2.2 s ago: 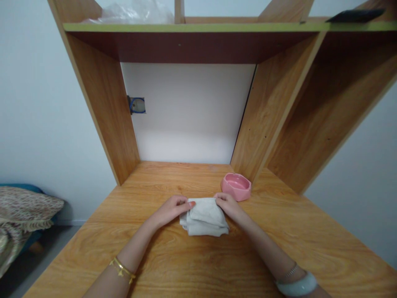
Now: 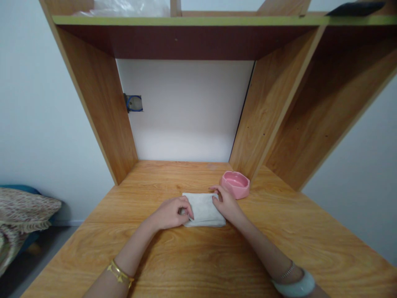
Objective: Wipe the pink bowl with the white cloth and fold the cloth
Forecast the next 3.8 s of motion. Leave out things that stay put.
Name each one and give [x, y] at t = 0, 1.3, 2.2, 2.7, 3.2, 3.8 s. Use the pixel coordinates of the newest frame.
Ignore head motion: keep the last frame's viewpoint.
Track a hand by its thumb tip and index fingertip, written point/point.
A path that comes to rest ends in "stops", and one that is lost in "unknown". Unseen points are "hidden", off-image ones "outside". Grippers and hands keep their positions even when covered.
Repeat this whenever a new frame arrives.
white cloth: [203, 209] [227, 217] [249, 211] stops
left hand: [184, 218]/[193, 221] [197, 216]/[200, 208] [192, 207]/[191, 192] [190, 209]/[189, 194] [190, 209]/[186, 195] [191, 209]/[186, 194]
right hand: [215, 197]/[210, 190] [241, 209]/[241, 207] [222, 188]/[215, 188] [192, 216]/[191, 199] [192, 220]/[193, 200] [193, 220]/[193, 200]

